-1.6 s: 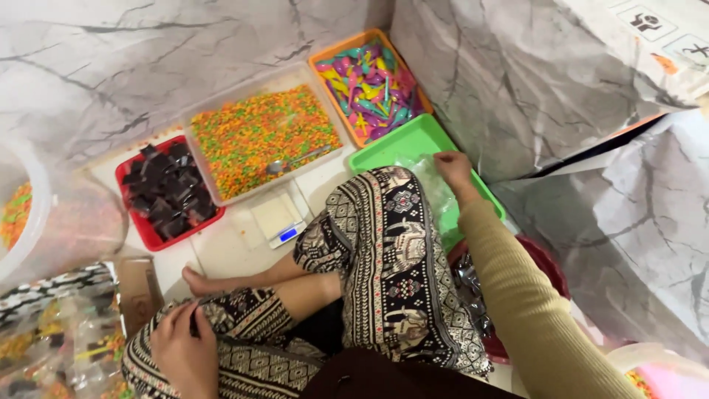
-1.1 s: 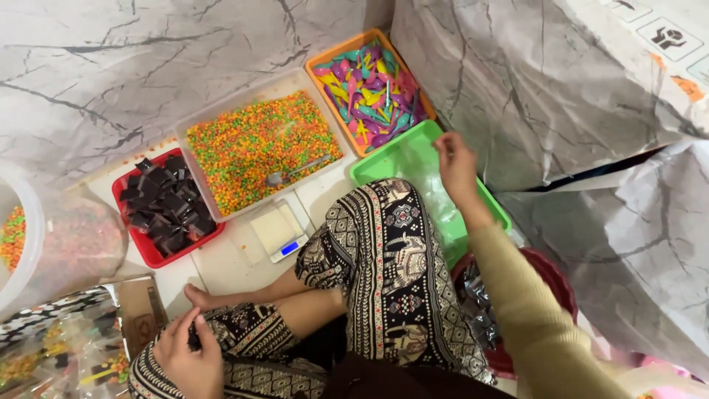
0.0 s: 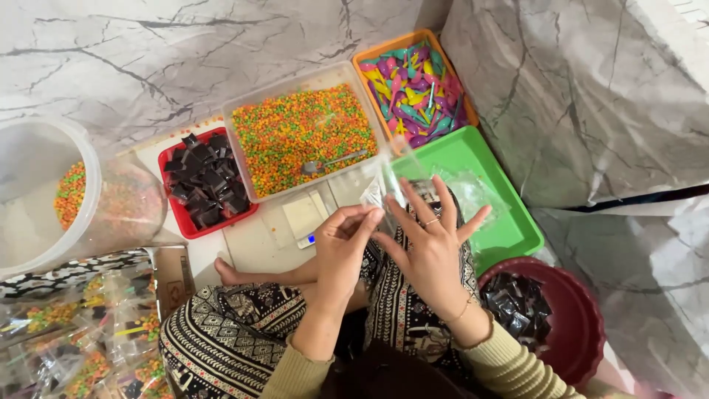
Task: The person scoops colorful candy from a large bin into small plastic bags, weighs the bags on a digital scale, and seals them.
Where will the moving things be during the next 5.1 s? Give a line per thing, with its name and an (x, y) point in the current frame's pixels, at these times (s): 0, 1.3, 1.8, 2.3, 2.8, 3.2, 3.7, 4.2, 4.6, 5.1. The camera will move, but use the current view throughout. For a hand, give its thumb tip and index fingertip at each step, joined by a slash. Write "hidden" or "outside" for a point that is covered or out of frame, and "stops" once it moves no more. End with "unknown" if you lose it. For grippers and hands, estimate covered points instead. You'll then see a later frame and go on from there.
small clear plastic bag: (382, 185) (375, 185) (390, 186) (397, 173) (378, 142) (373, 144) (376, 145) (378, 166) (376, 170) (284, 155)
small yellow plastic spoon: hidden hidden hidden hidden hidden hidden (397, 134) (380, 169) (380, 177) (286, 152)
left hand: (381, 214)/(377, 205) (417, 222)/(408, 219) (387, 202)/(377, 208) (419, 227)/(392, 135) (398, 160)/(385, 117) (395, 155)/(378, 123) (397, 155)/(377, 121) (401, 172)/(384, 137) (401, 181)/(382, 139) (310, 159)/(274, 135)
right hand: (373, 228)/(386, 200) (418, 229)/(396, 224) (411, 189)/(411, 182) (409, 180)/(414, 171) (432, 101)/(431, 95) (425, 101)/(422, 99) (409, 133)/(403, 132) (388, 168)/(392, 161) (397, 171)/(392, 164) (356, 156)/(353, 155)

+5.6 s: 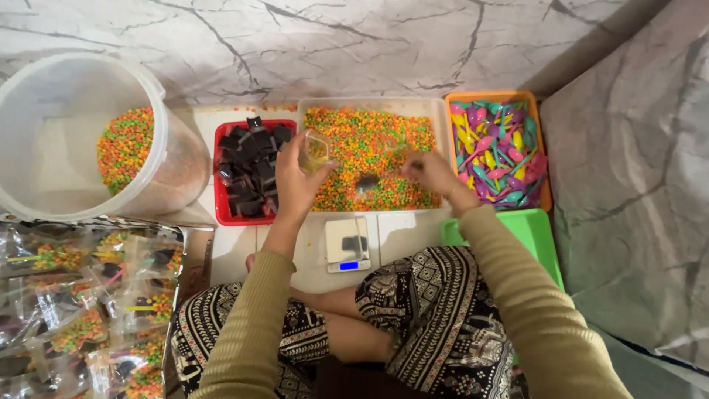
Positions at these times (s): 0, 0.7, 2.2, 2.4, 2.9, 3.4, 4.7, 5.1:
small clear plastic bag: (316, 153) (313, 157) (316, 167) (313, 167) (334, 163) (324, 161) (348, 172) (329, 171)
small yellow plastic spoon: (316, 160) (315, 165) (315, 169) (314, 165) (332, 165) (328, 158) hidden (332, 165)
metal spoon: (382, 176) (367, 179) (364, 193) (368, 180) (377, 137) (384, 127) (369, 157) (378, 174)
left hand: (340, 163)/(308, 132) (335, 165)/(307, 137) (340, 173)/(309, 151) (336, 170)/(306, 141) (353, 177)/(324, 143) (343, 169)/(318, 141) (374, 183)/(345, 150) (348, 173)/(331, 158)
right hand: (408, 174)/(404, 175) (380, 177)/(379, 177) (376, 185)/(375, 188) (391, 173)/(389, 176) (402, 123)/(402, 130) (404, 126)/(401, 131) (389, 148)/(389, 168) (394, 168)/(394, 177)

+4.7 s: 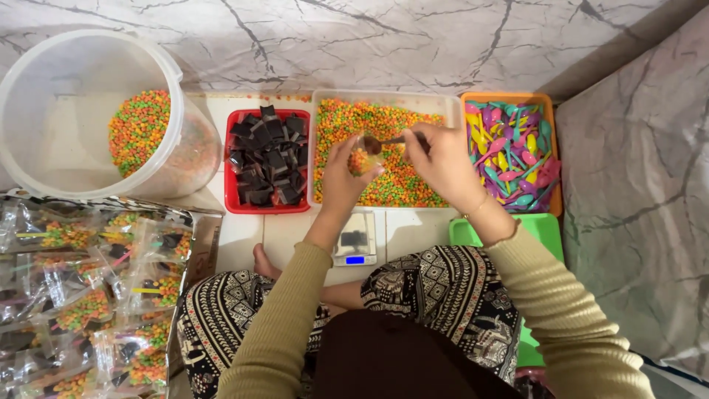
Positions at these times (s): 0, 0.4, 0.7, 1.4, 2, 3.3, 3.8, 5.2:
small clear plastic bag: (361, 158) (342, 157) (328, 153) (353, 155) (362, 193) (359, 253) (372, 213) (360, 248)
small yellow plastic spoon: hidden (345, 151) (330, 147) (356, 152) (363, 198) (366, 265) (384, 213) (379, 231)
metal spoon: (388, 142) (390, 164) (375, 171) (391, 134) (405, 200) stops
left hand: (387, 171)/(359, 136) (361, 159)/(345, 144) (353, 157)/(320, 133) (378, 171)/(345, 133) (387, 209)/(354, 167) (323, 285)/(289, 255) (252, 300)/(245, 284) (248, 298)/(249, 296)
right hand: (407, 134)/(406, 155) (406, 158)/(405, 167) (401, 164)/(396, 166) (420, 127)/(413, 141) (414, 179)/(413, 168) (388, 256)/(388, 252) (399, 212)/(401, 208) (482, 255)/(477, 249)

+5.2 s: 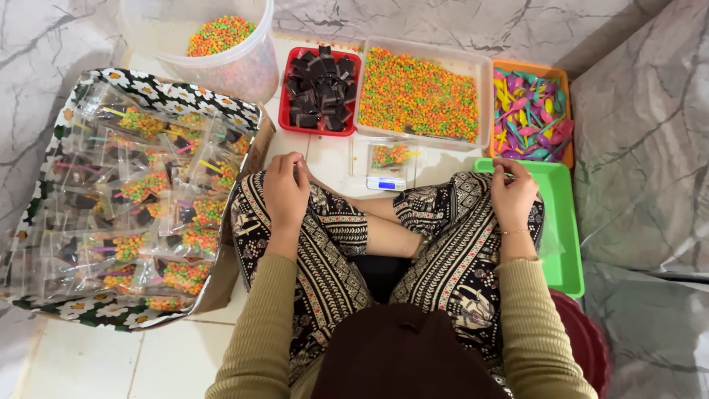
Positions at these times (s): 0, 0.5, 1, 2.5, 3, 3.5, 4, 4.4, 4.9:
small clear plastic bag: (393, 156) (393, 156) (391, 142) (303, 111) (361, 137) (396, 181) (419, 208) (424, 212) (418, 212)
small yellow plastic spoon: (408, 154) (408, 154) hidden (315, 131) (350, 155) (390, 183) hidden hidden hidden
small dark chocolate sachet: hidden hidden hidden (337, 72) (366, 134) (391, 191) (421, 206) stops
left hand: (300, 164)/(301, 160) (298, 161)/(301, 160) (305, 159)/(306, 153) (329, 128)/(295, 92) (375, 159)/(356, 108) (419, 216)/(386, 172) (425, 192)/(426, 187) stops
right hand: (499, 169)/(495, 162) (451, 162)/(451, 158) (410, 143)/(413, 142) (348, 79)/(349, 62) (373, 133)/(369, 126) (405, 196)/(411, 193) (428, 195)/(431, 190) (430, 204)/(451, 177) (439, 203)/(436, 198)

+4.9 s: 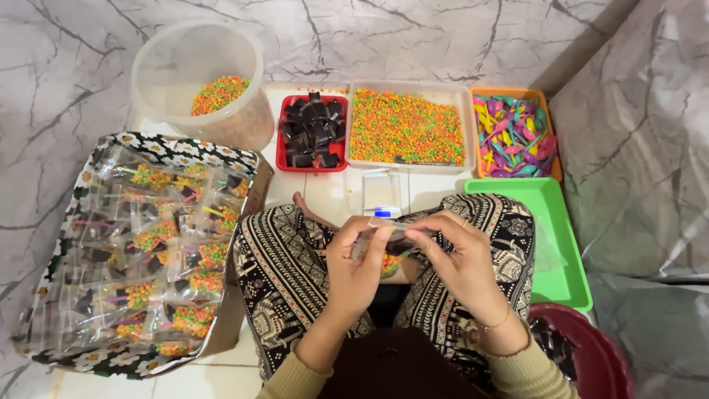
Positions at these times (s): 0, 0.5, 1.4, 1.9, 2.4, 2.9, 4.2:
small clear plastic bag: (388, 246) (385, 243) (226, 240) (99, 267) (138, 248) (149, 222) hidden
small dark chocolate sachet: (395, 244) (390, 244) (220, 230) hidden hidden hidden hidden
left hand: (390, 227)/(394, 225) (373, 225)/(385, 230) (201, 236)/(202, 228) (53, 278)/(47, 279) (99, 270)/(96, 269) (139, 249)/(136, 242) (397, 207)/(397, 204)
right hand: (411, 234)/(407, 229) (405, 233)/(402, 230) (408, 230)/(400, 196) (455, 221)/(455, 202) (459, 224)/(458, 209) (492, 222)/(491, 205) (547, 204)/(549, 203)

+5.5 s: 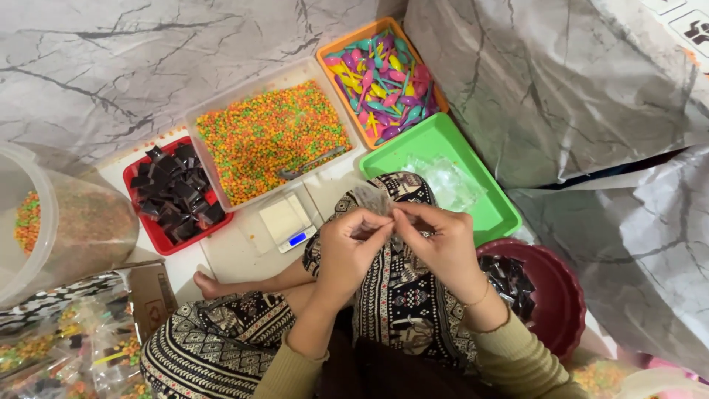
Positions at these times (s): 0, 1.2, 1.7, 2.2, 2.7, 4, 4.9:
small clear plastic bag: (373, 202) (363, 203) (368, 188) (346, 150) (343, 151) (325, 231) (209, 181)
small purple plastic spoon: hidden hidden hidden hidden (412, 78) (323, 220) (208, 179)
left hand: (395, 228)/(392, 225) (355, 225)/(349, 238) (390, 206)/(373, 151) (366, 161)/(339, 116) (361, 162)/(333, 118) (355, 241)/(311, 191) (232, 188)/(190, 161)
right hand: (395, 216)/(393, 208) (382, 216)/(380, 212) (390, 172)/(390, 157) (431, 103)/(428, 100) (409, 91)/(417, 88) (329, 221)/(328, 217) (341, 160)/(342, 153)

